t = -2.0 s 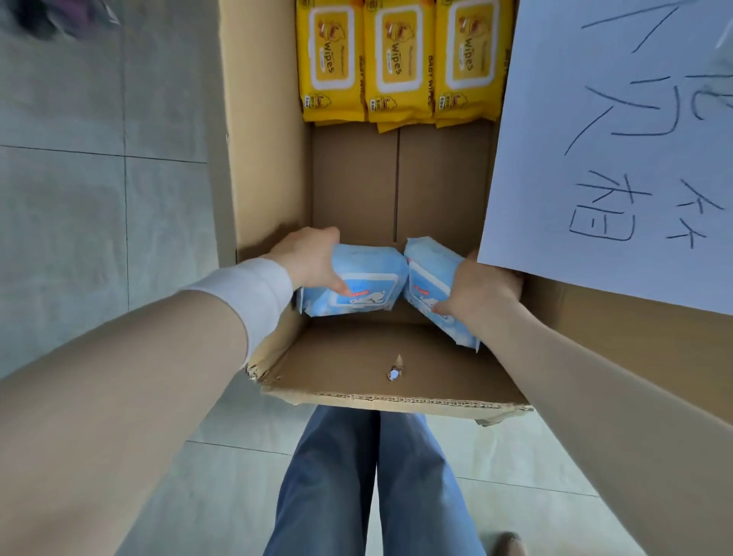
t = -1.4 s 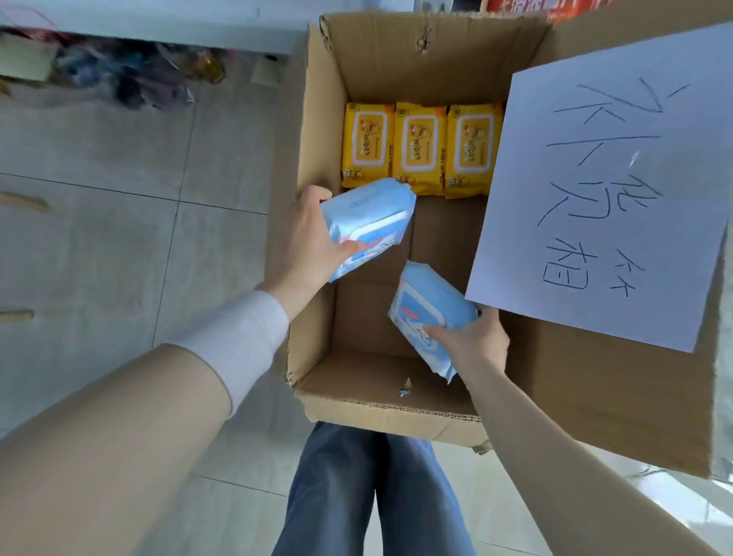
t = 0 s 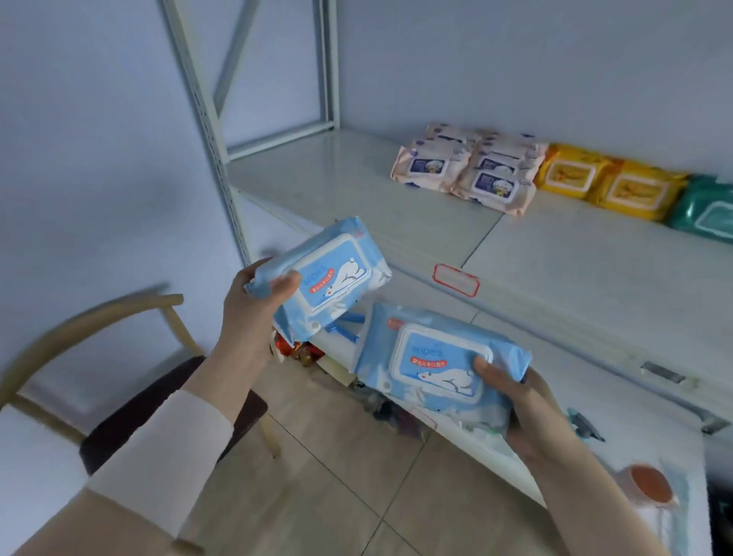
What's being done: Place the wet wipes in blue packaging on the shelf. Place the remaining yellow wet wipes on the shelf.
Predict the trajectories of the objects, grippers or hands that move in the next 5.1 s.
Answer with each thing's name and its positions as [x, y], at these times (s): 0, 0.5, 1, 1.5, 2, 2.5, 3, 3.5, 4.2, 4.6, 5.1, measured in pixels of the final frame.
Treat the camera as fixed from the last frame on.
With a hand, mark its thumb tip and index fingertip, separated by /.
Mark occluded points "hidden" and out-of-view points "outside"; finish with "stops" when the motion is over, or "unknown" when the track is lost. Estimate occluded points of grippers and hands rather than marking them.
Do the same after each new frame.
blue polar bear wipes pack: [326, 279] [290, 165] [340, 136] [372, 123] [381, 124] [394, 117] [396, 115] [387, 103] hidden hidden hidden
blue polar bear wipes pack: [440, 367] [340, 193] [355, 153] [359, 129] [367, 144] [384, 131] [386, 131] [376, 119] hidden hidden hidden
left hand: [303, 278]/[290, 265] [270, 155]/[267, 154] [327, 128]/[324, 123] [368, 121]/[367, 111] [377, 125]/[377, 114] [387, 122]/[391, 115] [391, 117]/[394, 115] [427, 92]/[435, 81] outside outside outside
right hand: [475, 367]/[462, 348] [365, 192]/[365, 196] [375, 157]/[380, 161] [372, 137]/[384, 140] [371, 167]/[391, 155] [389, 150]/[410, 145] [397, 147]/[418, 143] [408, 117]/[417, 125] outside outside outside

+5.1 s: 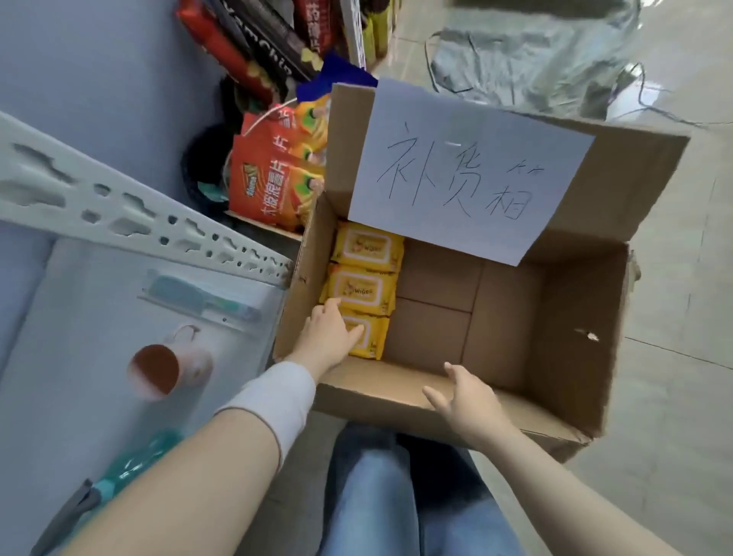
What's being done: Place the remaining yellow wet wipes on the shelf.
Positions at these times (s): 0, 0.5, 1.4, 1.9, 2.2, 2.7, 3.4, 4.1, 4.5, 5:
yellow duck wipes pack: [369, 246] [389, 254] [368, 282] [175, 519] hidden hidden hidden hidden hidden hidden
yellow duck wipes pack: [360, 289] [375, 290] [458, 337] [513, 467] hidden hidden outside hidden hidden hidden
left hand: [363, 325]/[337, 298] [370, 249]/[345, 253] [365, 271]/[346, 263] [74, 554]/[74, 512] unknown
right hand: [422, 385]/[444, 360] [357, 299]/[385, 304] [458, 344]/[467, 340] [557, 489]/[527, 427] unknown

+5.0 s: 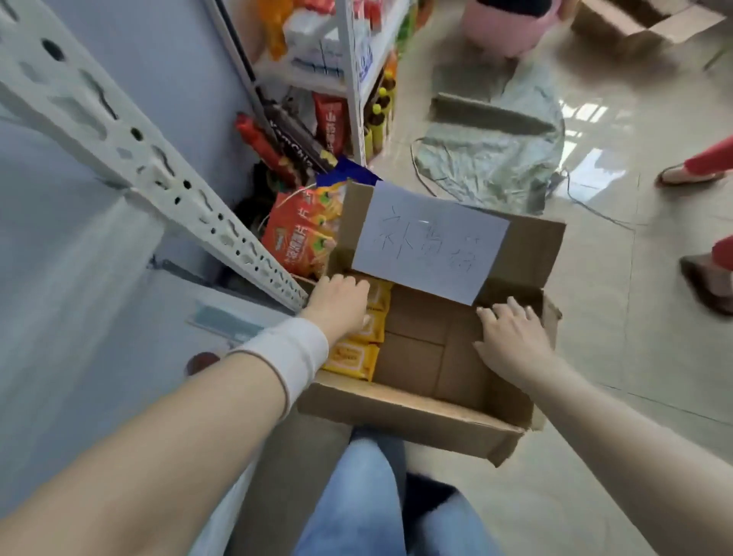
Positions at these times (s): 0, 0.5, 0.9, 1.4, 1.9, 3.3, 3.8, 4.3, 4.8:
yellow duck wipes pack: [369, 326] [363, 321] [373, 328] [377, 321] [351, 315] hidden outside hidden hidden
yellow duck wipes pack: [350, 358] [350, 358] [352, 363] [394, 359] [440, 346] outside outside outside outside
left hand: [372, 313]/[360, 289] [362, 321]/[344, 315] [366, 325]/[345, 317] [377, 318]/[361, 302] [343, 304]/[334, 304] unknown
right hand: [473, 337]/[479, 305] [362, 363]/[378, 366] [347, 359]/[354, 367] [395, 362]/[402, 358] [443, 353]/[447, 348] outside outside outside [160, 394]/[162, 288]

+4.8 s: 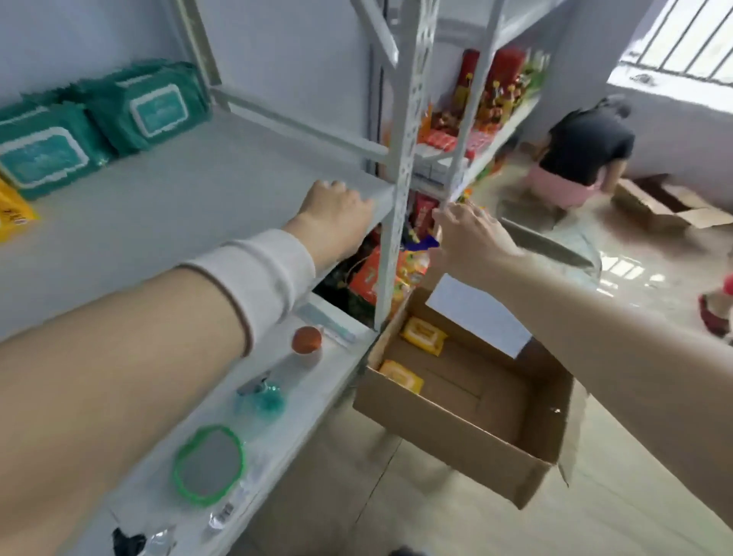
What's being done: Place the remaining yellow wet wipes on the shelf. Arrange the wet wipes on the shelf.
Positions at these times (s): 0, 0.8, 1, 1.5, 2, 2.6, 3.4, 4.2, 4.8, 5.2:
yellow duck wipes pack: [424, 335] [424, 335] [424, 335] [434, 341] [429, 337] [421, 340] [390, 235] outside outside outside
yellow duck wipes pack: [401, 376] [401, 376] [401, 376] [404, 379] [423, 368] [455, 377] [476, 309] [42, 268] outside outside
left hand: [354, 219]/[360, 203] [429, 340]/[424, 331] [419, 342]/[407, 334] [427, 339]/[411, 333] [428, 333]/[422, 327] [419, 332]/[409, 330] [370, 221]/[359, 222] outside outside outside
right hand: [431, 241]/[437, 208] [468, 379]/[477, 371] [431, 390]/[443, 390] [403, 384]/[411, 395] [421, 376]/[430, 379] [455, 383]/[461, 385] [501, 321]/[486, 309] [94, 267]/[80, 248] [6, 236]/[8, 212] outside

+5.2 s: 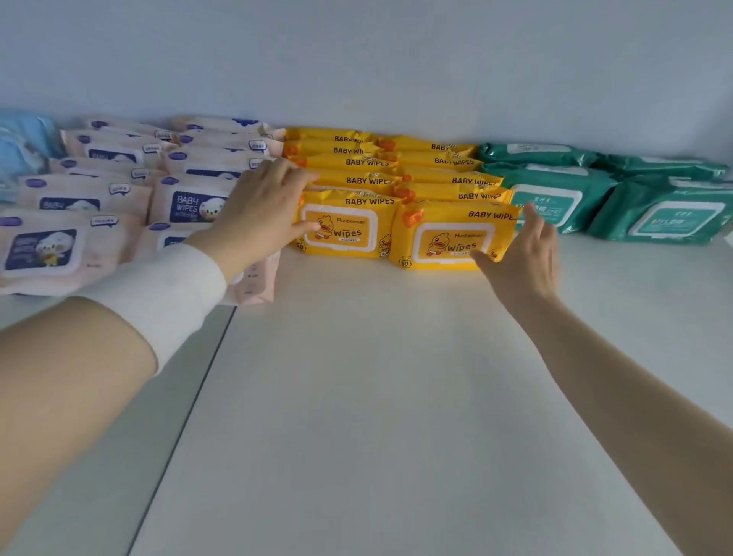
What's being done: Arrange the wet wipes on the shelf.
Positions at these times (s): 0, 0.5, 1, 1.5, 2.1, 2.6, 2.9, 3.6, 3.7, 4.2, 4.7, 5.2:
blue polar bear wipes pack: [16, 163] [16, 163] [16, 163] [16, 163] [3, 167] outside outside outside outside outside stops
pink baby wipes pack: [57, 250] [57, 250] [57, 250] [57, 250] [57, 250] [57, 250] [57, 250] [57, 250] [57, 250] [57, 250] [55, 251] [74, 226]
left hand: [316, 225]/[312, 171] [10, 228]/[39, 195] outside outside outside outside outside outside outside outside [15, 237]/[39, 211] [41, 216]/[39, 160]
right hand: [471, 250]/[526, 203] [212, 254]/[227, 204] [3, 232]/[29, 192] outside/[8, 179] [15, 176]/[53, 140] [12, 184]/[55, 136] [37, 187]/[68, 133] [28, 188]/[11, 201] [27, 186]/[8, 199] [10, 180]/[34, 177] [74, 271]/[108, 204] [98, 244]/[121, 180]

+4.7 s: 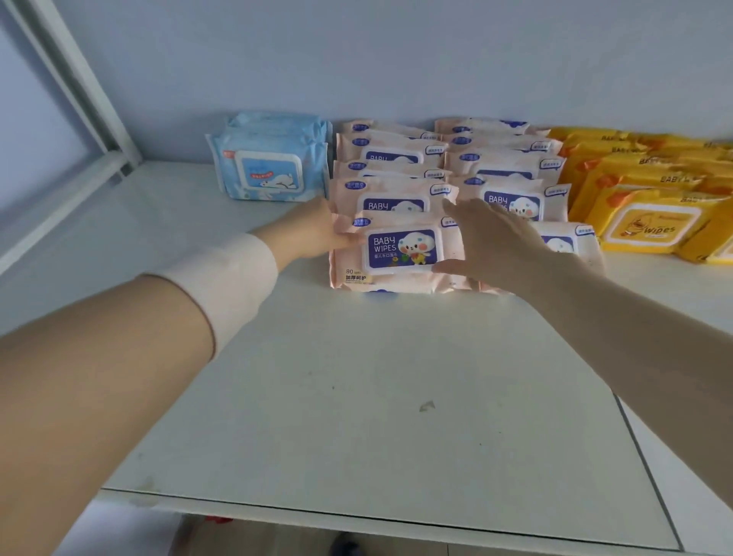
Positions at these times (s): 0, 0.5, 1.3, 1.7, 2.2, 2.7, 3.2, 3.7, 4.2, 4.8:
pink baby wipes pack: [399, 251] [389, 226] [389, 216] [388, 221] [386, 229] [388, 234] [391, 239] [386, 222] stops
pink baby wipes pack: [392, 198] [392, 198] [392, 198] [392, 198] [392, 198] [393, 190] [393, 190] [397, 180] [393, 181] [385, 169]
pink baby wipes pack: [389, 172] [389, 172] [389, 172] [389, 172] [389, 172] [389, 172] [389, 172] [389, 172] [389, 172] [405, 168]
left hand: [371, 238]/[364, 213] [369, 218]/[341, 164] [363, 228]/[376, 143] [361, 236]/[368, 182] [355, 246]/[351, 190] [358, 246]/[353, 200] [357, 254]/[349, 212] [352, 245]/[363, 193] [373, 193]/[381, 166] [391, 156]/[370, 169]
right hand: [428, 271]/[441, 206] [411, 245]/[437, 182] [414, 235]/[429, 171] [420, 245]/[426, 175] [415, 253]/[426, 186] [452, 225]/[447, 199] [417, 254]/[436, 199] [408, 243]/[423, 154] [404, 233]/[426, 186] [403, 231]/[428, 187]

